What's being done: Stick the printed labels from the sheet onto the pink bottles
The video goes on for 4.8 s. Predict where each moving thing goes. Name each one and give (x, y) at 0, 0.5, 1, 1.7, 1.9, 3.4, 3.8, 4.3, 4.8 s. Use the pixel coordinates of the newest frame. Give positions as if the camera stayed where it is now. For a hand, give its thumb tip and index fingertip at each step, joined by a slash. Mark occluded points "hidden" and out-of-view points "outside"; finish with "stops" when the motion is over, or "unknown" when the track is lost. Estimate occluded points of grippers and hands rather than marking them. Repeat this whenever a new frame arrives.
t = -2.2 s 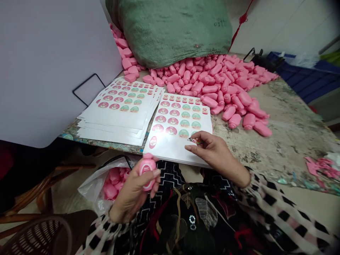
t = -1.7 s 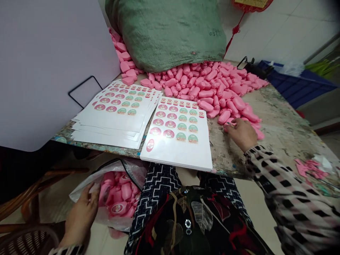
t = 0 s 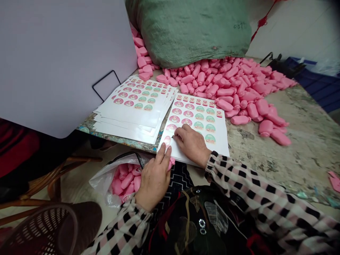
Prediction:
pink plastic bottle: (171, 164) (171, 164) (172, 164) (173, 165) (173, 164) (162, 177) (184, 168) stops
oval pink label: (167, 142) (167, 142) (167, 142) (167, 142) (167, 142) (182, 147) (184, 166) (183, 167) (185, 170)
left hand: (166, 166)/(171, 148) (168, 166)/(172, 149) (169, 166)/(174, 150) (169, 167)/(174, 150) (169, 166)/(175, 150) (157, 158)/(168, 154) (175, 146)/(191, 155) (177, 146)/(191, 153) (195, 163)/(194, 152)
right hand: (176, 136)/(176, 136) (177, 137)/(177, 140) (176, 142)/(175, 143) (174, 141)/(174, 143) (174, 139)/(175, 142) (188, 145)/(194, 148) (190, 163)/(197, 163) (190, 165)/(195, 166) (191, 167)/(194, 168)

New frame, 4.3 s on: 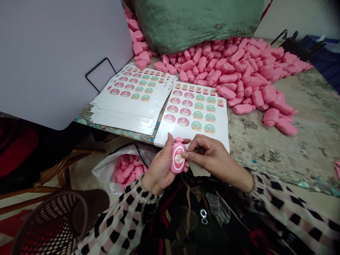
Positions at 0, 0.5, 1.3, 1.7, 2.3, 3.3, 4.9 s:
pink plastic bottle: (178, 156) (178, 157) (149, 173) hidden hidden hidden hidden
pink plastic bottle: (227, 93) (227, 93) (227, 93) (227, 93) (227, 93) (227, 93) (216, 95)
printed label sheet: (194, 115) (194, 115) (194, 115) (194, 115) (194, 114) (193, 114) (133, 98)
oval pink label: (178, 157) (181, 160) (148, 176) hidden hidden hidden hidden
small metal blade tool: hidden hidden (211, 133) (229, 128) (200, 142) (198, 140) hidden
left hand: (173, 136)/(188, 143) (190, 153)/(190, 142) (153, 159)/(157, 163) (136, 161)/(135, 152) (181, 152)/(183, 140) (191, 139)/(192, 147) (137, 128)/(134, 135)
right hand: (185, 155)/(190, 156) (187, 157)/(190, 158) (207, 141)/(208, 134) (230, 130)/(227, 129) (204, 143)/(204, 145) (202, 139)/(202, 142) (221, 100)/(220, 96)

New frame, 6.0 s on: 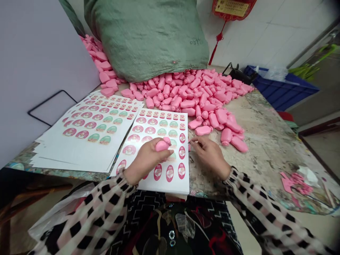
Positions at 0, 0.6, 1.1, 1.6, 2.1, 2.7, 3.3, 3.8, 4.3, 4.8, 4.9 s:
pink plastic bottle: (163, 145) (180, 145) (180, 146) (179, 147) (178, 144) (178, 145) (177, 144) (177, 144) (178, 142) (171, 140) (168, 137)
oval pink label: (182, 138) (182, 138) (182, 138) (182, 138) (182, 138) (182, 138) (182, 138) (182, 138) (182, 137) (189, 136) (190, 137)
small metal blade tool: (191, 142) (188, 134) (188, 136) (185, 131) (188, 135) (188, 138) hidden hidden hidden hidden hidden
left hand: (173, 150)/(169, 146) (182, 150)/(183, 141) (183, 150)/(184, 140) (183, 152)/(185, 141) (183, 150)/(178, 138) (184, 150)/(178, 138) (184, 151)/(178, 137) (185, 152)/(179, 134) (184, 153)/(181, 132) (183, 146)/(178, 130) (177, 137)/(176, 133)
right hand: (193, 143)/(191, 143) (190, 134)/(189, 135) (190, 135)/(189, 137) (187, 132)/(187, 133) (189, 135)/(189, 137) (190, 138)/(190, 140) (186, 136)/(190, 139) (186, 136)/(190, 139) (185, 136)/(189, 139) (194, 136)/(197, 140) (195, 138)/(197, 141)

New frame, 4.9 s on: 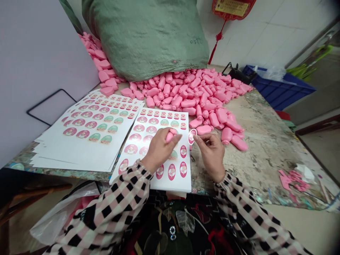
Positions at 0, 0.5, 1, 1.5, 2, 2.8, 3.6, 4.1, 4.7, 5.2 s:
pink plastic bottle: (171, 136) (173, 161) (173, 162) (172, 164) (173, 164) (172, 163) (171, 164) (161, 155) (174, 172) (123, 207)
oval pink label: (192, 137) (176, 163) (175, 163) (174, 163) (175, 166) (174, 164) (173, 168) (163, 158) (173, 173) (126, 202)
small metal blade tool: hidden hidden hidden hidden hidden hidden (181, 159) (201, 152) (181, 158) (188, 172)
left hand: (180, 136)/(178, 132) (163, 140)/(182, 147) (163, 141)/(183, 147) (165, 142)/(183, 147) (176, 148)/(183, 146) (160, 142)/(181, 146) (179, 153)/(178, 149) (166, 144)/(167, 140) (172, 152)/(179, 157) (130, 193)/(134, 180)
right hand: (197, 137)/(199, 141) (183, 162)/(187, 166) (182, 162)/(185, 166) (181, 162)/(184, 164) (184, 162)/(186, 163) (181, 165)/(184, 166) (180, 164)/(182, 165) (192, 155)/(198, 152) (174, 163)/(179, 159) (183, 174)/(184, 168)

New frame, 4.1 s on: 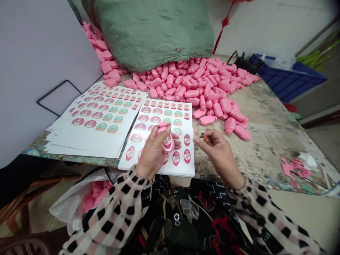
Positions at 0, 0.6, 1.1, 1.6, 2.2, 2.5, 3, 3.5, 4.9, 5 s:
pink plastic bottle: (166, 138) (178, 154) (132, 185) (98, 204) (98, 204) (98, 204) (98, 204) hidden hidden hidden
pink plastic bottle: (208, 120) (208, 120) (208, 120) (208, 120) (208, 120) (206, 119) (209, 128) (213, 152) (175, 147) (180, 144)
oval pink label: (168, 142) (178, 156) (133, 183) (98, 204) (98, 204) (98, 204) (98, 204) hidden hidden hidden
small metal blade tool: (204, 137) (184, 143) (191, 156) (211, 151) hidden hidden hidden hidden (198, 138) (195, 136)
left hand: (171, 129)/(171, 126) (176, 137)/(182, 142) (137, 173)/(140, 164) (100, 185)/(103, 182) (139, 184)/(141, 179) (140, 185)/(142, 180) (158, 183)/(163, 179) (169, 158)/(167, 144) (186, 152)/(180, 152) (185, 148)/(181, 150)
right hand: (195, 140)/(201, 138) (178, 147)/(183, 145) (186, 158)/(187, 153) (210, 155)/(209, 148) (207, 152)/(204, 148) (214, 126)/(209, 120) (210, 135)/(208, 127) (214, 157)/(210, 149) (202, 141)/(197, 139) (199, 137)/(196, 137)

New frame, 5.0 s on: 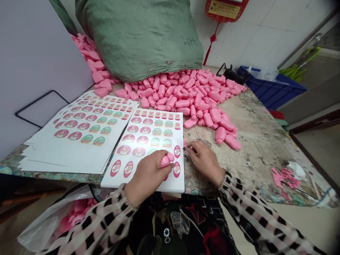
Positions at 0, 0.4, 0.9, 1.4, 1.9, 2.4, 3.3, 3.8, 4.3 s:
small metal blade tool: (186, 148) (183, 146) (183, 149) (184, 152) (183, 154) (183, 155) (184, 157) (183, 151) (182, 145)
left hand: (173, 163)/(170, 164) (173, 161)/(173, 148) stops
right hand: (189, 148)/(187, 148) (185, 146)/(186, 147) (184, 149)/(185, 150) (186, 153)/(184, 154) (186, 155)/(184, 156) (185, 156)/(185, 157) (185, 157)/(185, 160) (185, 152)/(184, 154) (184, 146)/(184, 149)

